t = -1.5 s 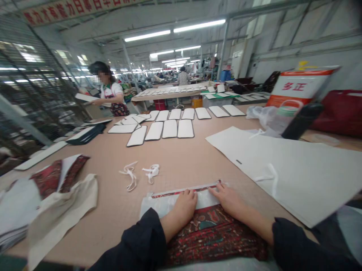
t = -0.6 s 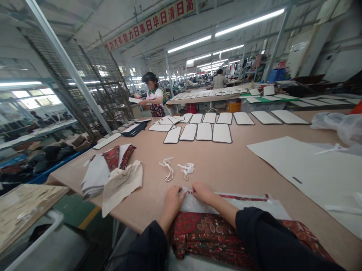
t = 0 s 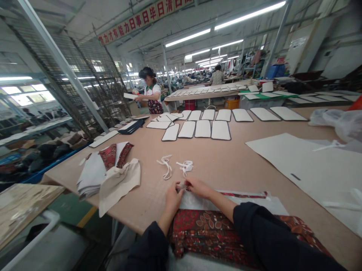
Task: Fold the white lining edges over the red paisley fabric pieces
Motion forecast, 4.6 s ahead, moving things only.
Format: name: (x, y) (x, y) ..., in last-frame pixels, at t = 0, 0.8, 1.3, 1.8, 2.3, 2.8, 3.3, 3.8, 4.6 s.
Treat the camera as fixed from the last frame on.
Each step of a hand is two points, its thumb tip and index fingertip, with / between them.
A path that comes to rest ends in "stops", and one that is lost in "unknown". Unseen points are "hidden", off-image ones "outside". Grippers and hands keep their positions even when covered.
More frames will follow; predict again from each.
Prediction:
red paisley fabric piece with white lining: (231, 202) (231, 199) (232, 200) (233, 200) (233, 200) (226, 224) stops
white tape strip: (185, 166) (185, 166) (185, 166) (185, 166) (185, 166) (185, 166) (188, 166) (243, 162) (220, 171)
left hand: (182, 190)/(180, 183) (184, 194)/(186, 191) (184, 193)/(186, 192) (185, 193)/(189, 191) (192, 193)/(194, 190) (197, 233)/(195, 233) (189, 176)/(190, 167) (174, 168)/(176, 164) (228, 167)/(229, 171)
right hand: (190, 188)/(185, 186) (185, 186)/(184, 187) (188, 185)/(185, 187) (191, 188)/(189, 191) (206, 192)/(204, 193) (211, 194)/(206, 192) (194, 166)/(192, 166) (262, 157)/(266, 157) (230, 166)/(225, 160)

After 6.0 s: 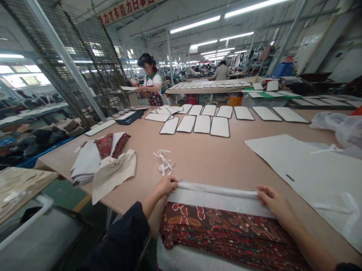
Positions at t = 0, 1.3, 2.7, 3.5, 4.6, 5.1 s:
red paisley fabric piece with white lining: (217, 199) (217, 198) (221, 197) (227, 197) (215, 193) (213, 193)
white tape strip: (217, 189) (217, 188) (217, 186) (221, 186) (212, 184) (211, 184)
left hand: (178, 185)/(179, 185) (176, 184)/(178, 181) (187, 192)/(196, 185) (202, 194)/(211, 185) (230, 195)/(235, 190) (229, 195)/(235, 190)

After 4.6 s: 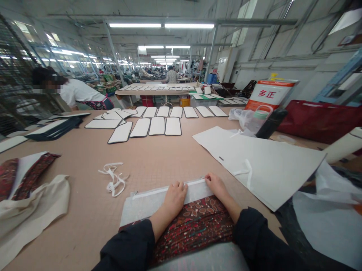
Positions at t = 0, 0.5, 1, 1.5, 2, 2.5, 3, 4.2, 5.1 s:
left hand: (183, 193)/(187, 186) (183, 193)/(187, 187) (156, 203)/(159, 199) (137, 208)/(144, 199) (134, 207)/(141, 200) (165, 188)/(168, 184) (198, 181)/(198, 179) (203, 179)/(202, 179) (203, 181)/(204, 179)
right hand: (207, 179)/(205, 180) (204, 181)/(201, 181) (205, 189)/(199, 187) (207, 187)/(203, 188) (207, 183)/(204, 186) (211, 180)/(211, 183) (211, 181)/(211, 184) (206, 177)/(203, 172) (206, 174)/(205, 177)

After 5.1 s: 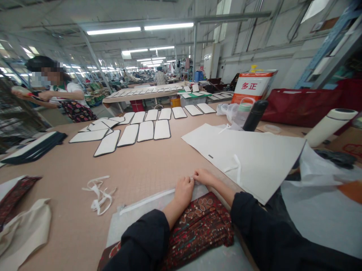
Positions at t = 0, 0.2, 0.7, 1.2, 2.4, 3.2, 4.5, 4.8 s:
red paisley fabric piece with white lining: (160, 202) (160, 202) (160, 203) (159, 203) (171, 201) (159, 209) (166, 207) (166, 207)
left hand: (192, 184)/(193, 182) (192, 185)/(193, 182) (193, 186)/(194, 183) (193, 187)/(195, 183) (171, 196)/(172, 198) (130, 217)/(131, 218) (121, 225)/(123, 227) (120, 225)/(124, 225)
right hand: (195, 177)/(195, 179) (196, 177)/(196, 179) (196, 177)/(195, 178) (196, 175)/(194, 176) (195, 190)/(189, 190) (192, 191)/(188, 191) (130, 221)/(131, 221) (126, 217)/(126, 219)

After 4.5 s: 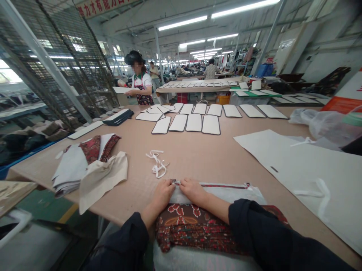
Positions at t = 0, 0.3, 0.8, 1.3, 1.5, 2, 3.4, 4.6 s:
left hand: (175, 188)/(174, 191) (174, 188)/(175, 190) (173, 187)/(174, 189) (172, 189)/(176, 187) (172, 187)/(175, 185) (168, 187)/(167, 184) (171, 184)/(168, 179) (171, 187)/(175, 184)
right hand: (181, 189)/(181, 190) (179, 185)/(177, 187) (176, 188)/(175, 188) (200, 192)/(198, 192) (209, 189)/(207, 192) (185, 187)/(184, 188) (177, 182)/(175, 180) (174, 180)/(172, 181)

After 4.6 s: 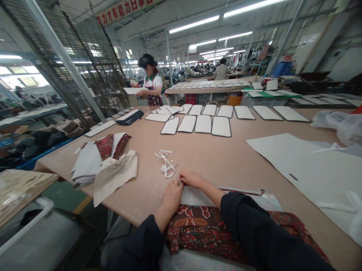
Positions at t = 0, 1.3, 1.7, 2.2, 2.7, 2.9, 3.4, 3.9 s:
red paisley fabric piece with white lining: (226, 193) (221, 198) (224, 198) (232, 225) (221, 222) stops
red paisley fabric piece with white lining: hidden hidden hidden (219, 198) (228, 198) (230, 198) (223, 199) (214, 198)
left hand: (180, 187)/(183, 185) (182, 187)/(185, 185) (193, 189)/(195, 185) (196, 231)/(195, 231) (199, 195)/(201, 190) (201, 194)/(200, 193) (192, 192)/(191, 194) (187, 191)/(188, 187)
right hand: (183, 180)/(181, 181) (240, 197)/(234, 199) (240, 198)/(238, 197) (226, 201)/(221, 200) (209, 191)/(208, 191) (211, 196)/(210, 195) (223, 190)/(220, 189) (186, 181)/(183, 182)

